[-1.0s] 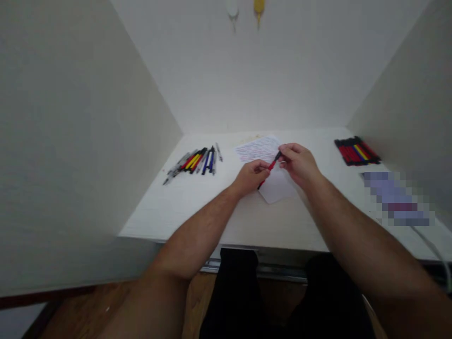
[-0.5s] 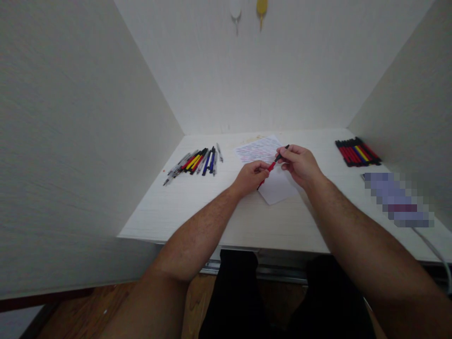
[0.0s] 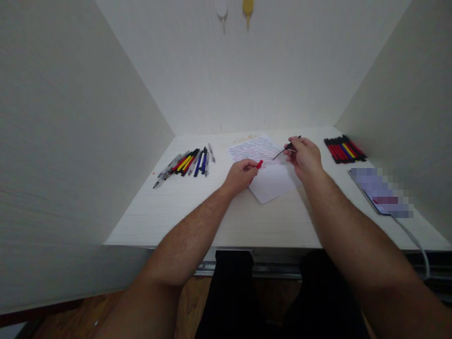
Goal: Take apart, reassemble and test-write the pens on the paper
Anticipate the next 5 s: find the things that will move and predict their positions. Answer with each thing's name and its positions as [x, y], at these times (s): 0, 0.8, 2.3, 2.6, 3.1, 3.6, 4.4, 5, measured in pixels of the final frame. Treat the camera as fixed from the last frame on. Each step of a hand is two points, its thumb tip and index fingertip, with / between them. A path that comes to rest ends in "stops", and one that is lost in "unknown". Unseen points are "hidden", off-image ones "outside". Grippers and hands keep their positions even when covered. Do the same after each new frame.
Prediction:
red pen barrel: [256, 169] [260, 178] [254, 184] [254, 181] [258, 182] stops
black pen grip tip: [292, 144] [283, 150] [274, 172] [274, 168] stops
thin ink refill: [280, 153] [274, 160] [277, 182] [278, 184] hidden hidden hidden [277, 174]
left hand: [257, 172]/[260, 169] [265, 176]/[265, 174] [262, 180]/[263, 177] [255, 176]/[254, 173] [251, 170]/[251, 170] [251, 169]/[251, 170] [250, 169]/[250, 170] [247, 171]/[248, 172]
right hand: [292, 134]/[293, 141] [279, 142]/[283, 149] [273, 162]/[273, 164] [274, 178]/[276, 175] [281, 182]/[276, 176] [279, 171]/[278, 174] [282, 179]/[278, 177] [300, 154]/[299, 156]

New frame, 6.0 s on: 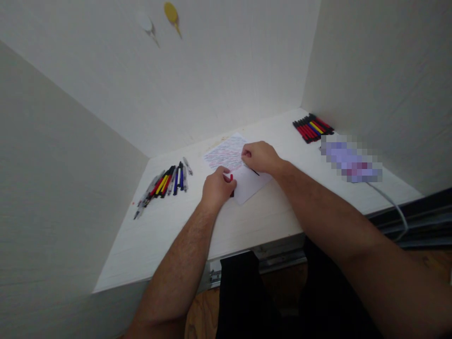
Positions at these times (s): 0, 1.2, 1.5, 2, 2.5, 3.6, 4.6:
red pen barrel: [232, 185] [228, 172] [228, 172] [227, 172] [220, 169] [223, 175] [226, 179]
thin ink refill: [256, 172] [256, 172] [256, 172] [256, 172] [256, 172] [249, 168] [241, 144]
left hand: [234, 182]/[231, 173] [229, 173]/[233, 167] [229, 174]/[233, 167] [229, 173]/[233, 167] [223, 168]/[218, 165] [224, 167]/[224, 164] [230, 172]/[235, 167]
right hand: [246, 156]/[244, 157] [233, 161]/[231, 161] [234, 161]/[232, 161] [232, 163]/[230, 164] [246, 154]/[245, 155] [256, 173]/[253, 169] [239, 152]/[241, 153]

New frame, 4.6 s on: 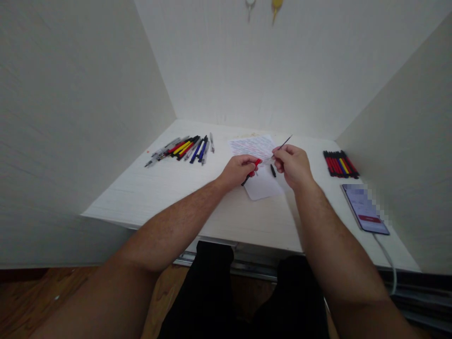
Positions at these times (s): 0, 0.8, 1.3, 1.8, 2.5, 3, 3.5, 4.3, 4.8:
black pen grip tip: [273, 170] [273, 170] [273, 170] [273, 170] [273, 170] [273, 170] [274, 167] [278, 148] [266, 155]
thin ink refill: [282, 147] [250, 143] [259, 146] [260, 151] [264, 159] [262, 161] [263, 155] [266, 158] hidden
small metal spring: [256, 173] [256, 173] [257, 172] [265, 160] [273, 152] [265, 156] hidden hidden hidden
left hand: [255, 167]/[261, 164] [252, 159]/[252, 154] [252, 158]/[258, 155] [252, 162]/[258, 156] [254, 168]/[262, 163] [255, 166]/[262, 162] [255, 166]/[260, 163] stops
right hand: [273, 153]/[273, 155] [268, 156]/[265, 155] [260, 172]/[257, 171] [269, 162]/[263, 159] [277, 146]/[278, 147] [269, 148]/[267, 156] [272, 170]/[273, 167] [281, 146]/[283, 144] [270, 152]/[272, 151]

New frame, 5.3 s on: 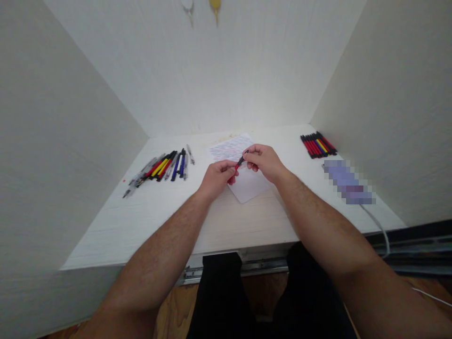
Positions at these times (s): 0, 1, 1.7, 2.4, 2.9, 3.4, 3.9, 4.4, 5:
red pen barrel: [234, 172] [235, 173] [235, 172] [237, 173] [238, 174] [238, 179] [240, 172] [246, 160] [247, 158]
black pen grip tip: [242, 160] [243, 163] [241, 161] [242, 162] [245, 161] [246, 160] [248, 157] [258, 145] [258, 137]
left hand: [238, 171]/[240, 168] [237, 171]/[241, 169] [237, 171]/[241, 170] [238, 170]/[242, 169] [242, 173]/[242, 177] [242, 170]/[248, 175] [245, 175]/[244, 178] [239, 172]/[243, 170] [245, 177]/[246, 168]
right hand: [243, 157]/[245, 156] [243, 155]/[250, 158] [242, 158]/[247, 158] [241, 155]/[245, 158] [244, 154]/[252, 158] [245, 152]/[245, 154] [245, 151]/[254, 157] [255, 142]/[257, 144] [253, 143]/[254, 146]

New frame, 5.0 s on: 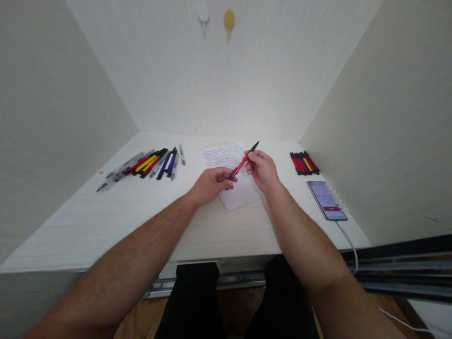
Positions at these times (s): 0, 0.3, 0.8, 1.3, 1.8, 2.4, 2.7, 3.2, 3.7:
red pen barrel: [239, 167] [240, 167] [238, 168] [249, 159] [267, 156] [263, 160] [265, 158] stops
black pen grip tip: [253, 149] [252, 148] [252, 148] [250, 159] [249, 167] [246, 170] [248, 170] [251, 169] [252, 170]
left hand: [235, 185]/[237, 177] [236, 186]/[236, 179] [235, 187]/[237, 173] [227, 187]/[221, 170] stops
right hand: [248, 153]/[247, 156] [247, 154]/[246, 157] [247, 155]/[247, 149] [251, 160]/[252, 149] [248, 165]/[248, 168] [247, 169]/[245, 172] [249, 168]/[248, 172] [252, 168]/[251, 172] [254, 168]/[252, 170]

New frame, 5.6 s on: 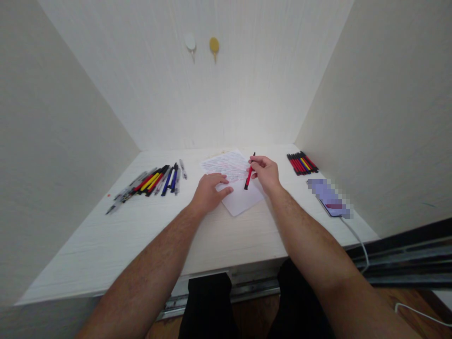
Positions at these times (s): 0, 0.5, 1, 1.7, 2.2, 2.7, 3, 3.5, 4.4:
red pen barrel: [249, 178] [240, 178] [238, 178] [281, 157] [289, 163] [291, 166] stops
black pen grip tip: [253, 159] [248, 159] [242, 158] [276, 152] [285, 158] stops
blue pen with black grip: [174, 178] [174, 178] [174, 178] [174, 178] [174, 178] [174, 178] [174, 178] [174, 178] [172, 169]
left hand: [231, 188]/[229, 184] [234, 190]/[234, 188] [232, 185]/[233, 188] [228, 188]/[229, 189] [228, 188]/[229, 190] [228, 188]/[229, 190] [226, 189]/[227, 189] [169, 182]/[169, 182] [173, 177]/[173, 174]
right hand: [252, 163]/[250, 158] [242, 164]/[247, 164] [237, 169]/[245, 163] [281, 161]/[280, 159] [291, 166]/[292, 166] [285, 164]/[286, 165] [262, 174]/[263, 173] [259, 176]/[260, 176] [260, 172]/[259, 173]

